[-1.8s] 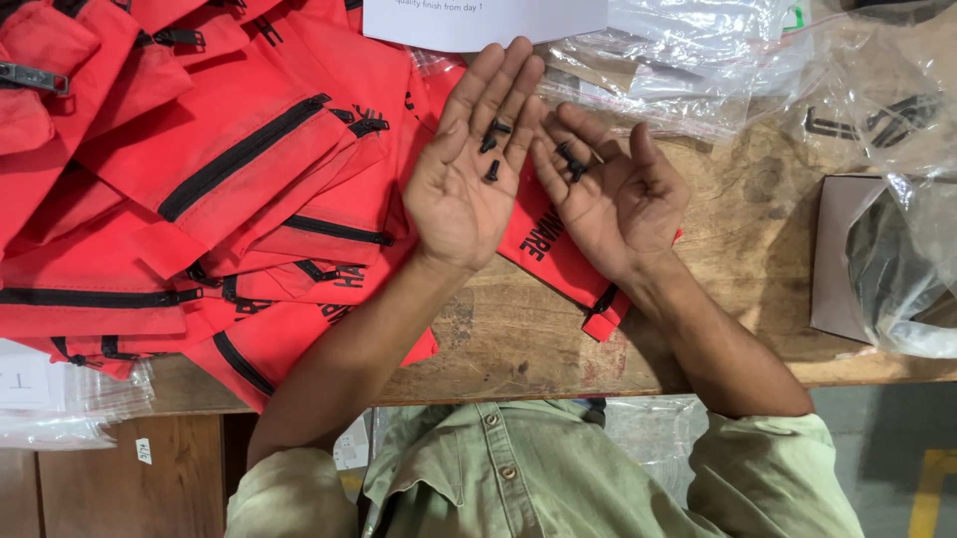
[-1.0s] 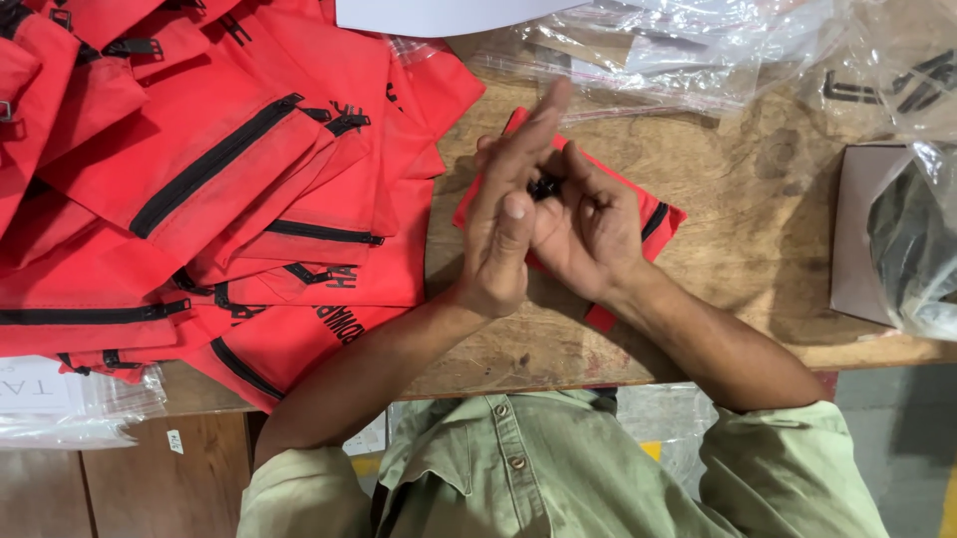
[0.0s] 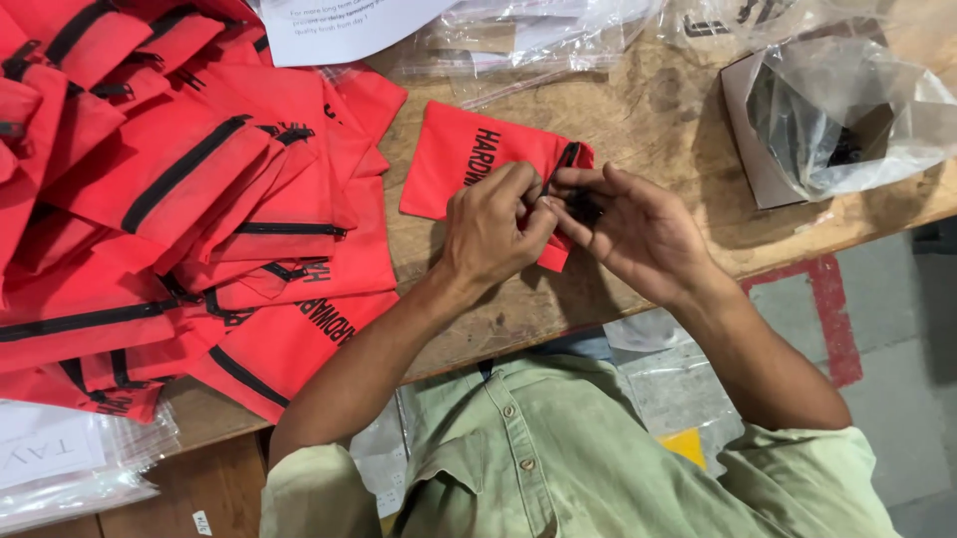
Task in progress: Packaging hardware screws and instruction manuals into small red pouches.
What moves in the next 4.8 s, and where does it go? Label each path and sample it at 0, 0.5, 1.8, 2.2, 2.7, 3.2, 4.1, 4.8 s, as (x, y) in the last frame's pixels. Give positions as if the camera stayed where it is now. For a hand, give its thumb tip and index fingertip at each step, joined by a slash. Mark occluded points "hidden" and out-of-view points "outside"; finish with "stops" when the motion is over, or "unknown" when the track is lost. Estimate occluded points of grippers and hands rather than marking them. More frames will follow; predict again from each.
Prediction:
left hand: (544, 202)/(524, 200) (542, 202)/(527, 204) (501, 239)/(505, 206) (510, 239)/(510, 209) (515, 239)/(516, 211) (539, 249)/(545, 238) (549, 245)/(551, 208) (544, 215)/(544, 184)
right hand: (616, 165)/(569, 180) (642, 116)/(520, 155) (510, 288)/(493, 263) (510, 289)/(496, 266) (530, 272)/(517, 254) (581, 212)/(596, 193) (470, 29)/(461, 27) outside

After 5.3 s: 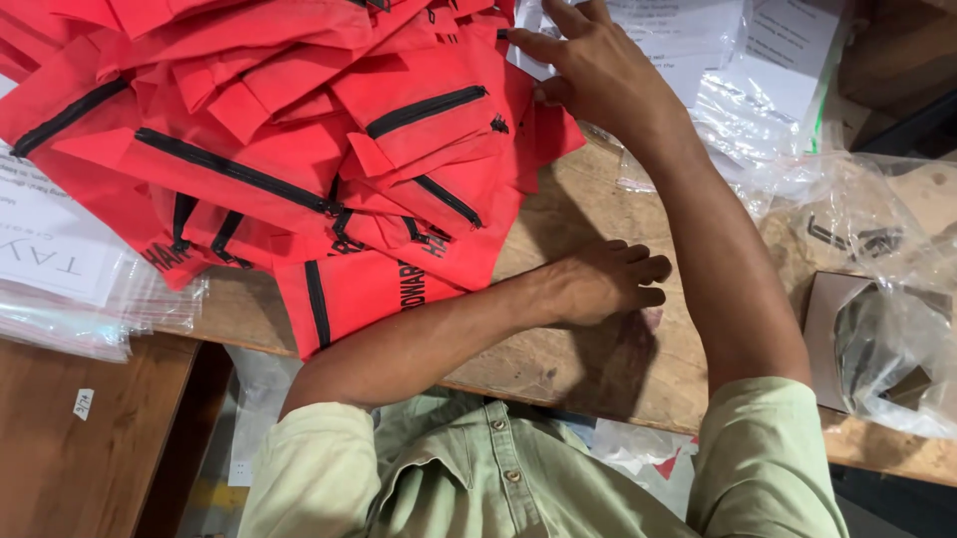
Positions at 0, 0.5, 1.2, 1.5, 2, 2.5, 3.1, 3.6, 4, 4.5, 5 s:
white instruction sheet: (650, 30) (646, 27) (647, 24) (623, 18) (598, 44) (606, 55) (605, 59) (609, 59) (607, 57) (608, 61) (604, 66)
left hand: (624, 306)/(651, 299) (633, 307)/(655, 297) (625, 303)/(659, 298) (621, 187)/(629, 164) (580, 131)/(582, 125) (577, 126)/(583, 114) (578, 124)/(585, 114) (576, 124)/(588, 108) (578, 125)/(574, 118) (578, 115)/(581, 111) (576, 116)/(582, 119)
right hand: (548, 90)/(518, 32) (544, 89)/(515, 26) (543, 72)/(523, 24) (589, 12)/(595, 7) (569, 134)/(561, 77) (590, 133)/(582, 90) (591, 127)/(582, 94) (606, 100)/(591, 79) (607, 88)/(605, 78) (592, 115)/(592, 91) (594, 111)/(589, 90)

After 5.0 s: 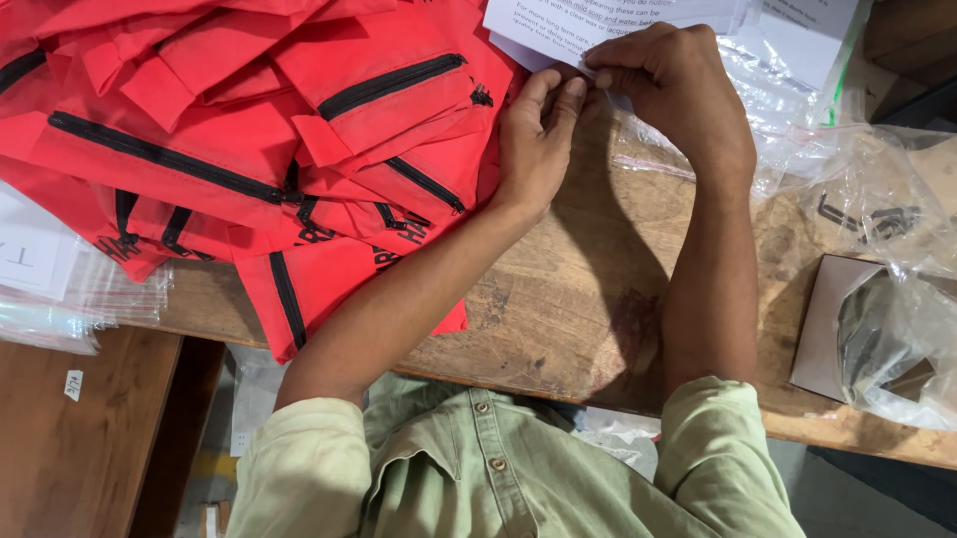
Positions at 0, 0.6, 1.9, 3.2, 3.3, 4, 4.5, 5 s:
white instruction sheet: (610, 21) (595, 28) (882, 141) (710, 263) (693, 275) (631, 281) (622, 281) (621, 282)
left hand: (578, 80)/(585, 84) (580, 83)/(590, 85) (617, 118)/(549, 32) (574, 280)/(584, 258) (574, 275)/(580, 247) (576, 285)/(577, 192) (567, 277)/(562, 243) (568, 278)/(562, 242)
right hand: (598, 74)/(593, 50) (634, 31)/(629, 28) outside (740, 339)/(761, 316) (724, 345)/(751, 320) (612, 358)/(605, 319) (585, 385)/(591, 323) (578, 393)/(586, 325)

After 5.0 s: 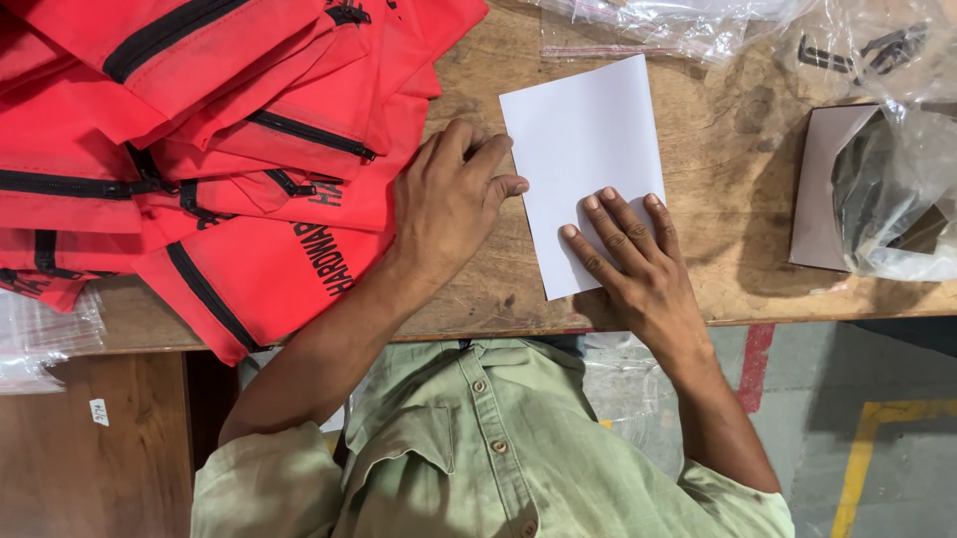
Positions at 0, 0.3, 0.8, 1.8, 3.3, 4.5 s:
left hand: (524, 187)/(504, 147) (522, 188)/(504, 147) (521, 191)/(508, 149) (532, 193)/(555, 165) (529, 182)/(561, 158) (562, 225)/(552, 164)
right hand: (576, 306)/(562, 233) (578, 307)/(561, 233) (582, 298)/(561, 233) (576, 230)/(604, 154) (681, 209)/(685, 185) (648, 197)/(667, 188)

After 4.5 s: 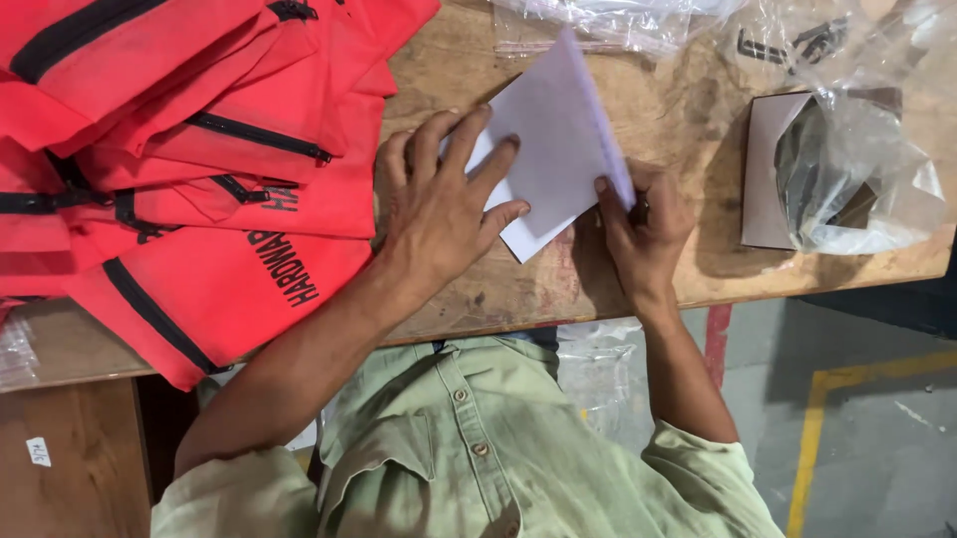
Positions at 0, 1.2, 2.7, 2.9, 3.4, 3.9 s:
white instruction sheet: (550, 146) (520, 168) (522, 166) (520, 166) (523, 173) (515, 168)
left hand: (521, 210)/(509, 148) (463, 183)/(450, 125) (473, 189)/(473, 137) (483, 183)/(468, 154) (498, 183)/(522, 150) (519, 202)/(538, 176)
right hand: (604, 181)/(621, 172) (553, 252)/(531, 203) (547, 259)/(523, 209) (538, 259)/(524, 215) (576, 219)/(575, 203) (568, 165)/(543, 116)

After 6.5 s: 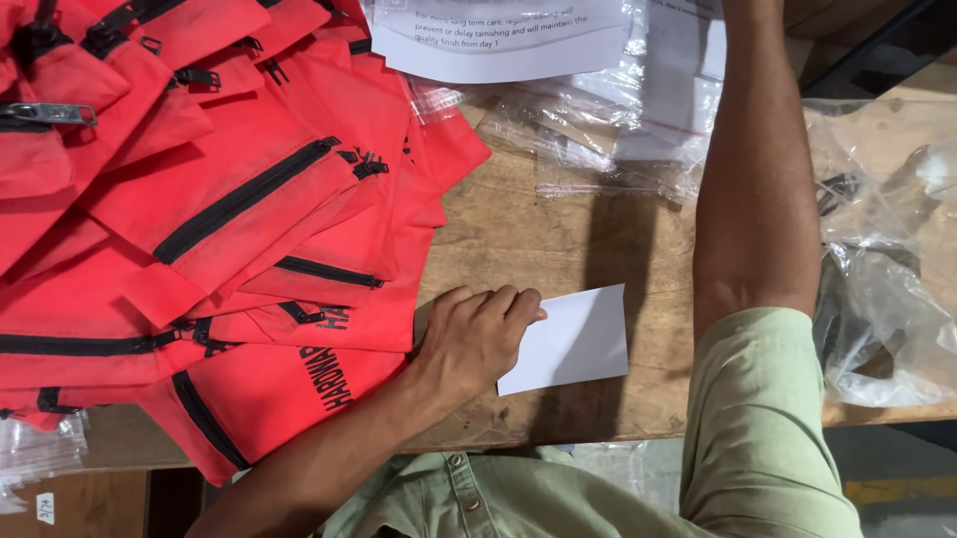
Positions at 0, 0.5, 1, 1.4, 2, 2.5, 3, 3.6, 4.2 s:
white instruction sheet: (562, 339) (569, 338) (573, 350) (573, 430) (573, 431) (611, 410) (631, 373) (613, 357) (614, 367)
red hardware zip pouch: hidden hidden hidden (623, 216) (600, 297) (597, 274) (595, 294) (571, 305) (561, 302)
left hand: (539, 314)/(524, 311) (545, 315)/(529, 310) (547, 323)/(532, 319) (536, 379)/(547, 372) (553, 399)/(552, 380) (559, 319)/(562, 308) (576, 354)/(580, 338) (579, 370)/(576, 353) (597, 360)/(609, 345)

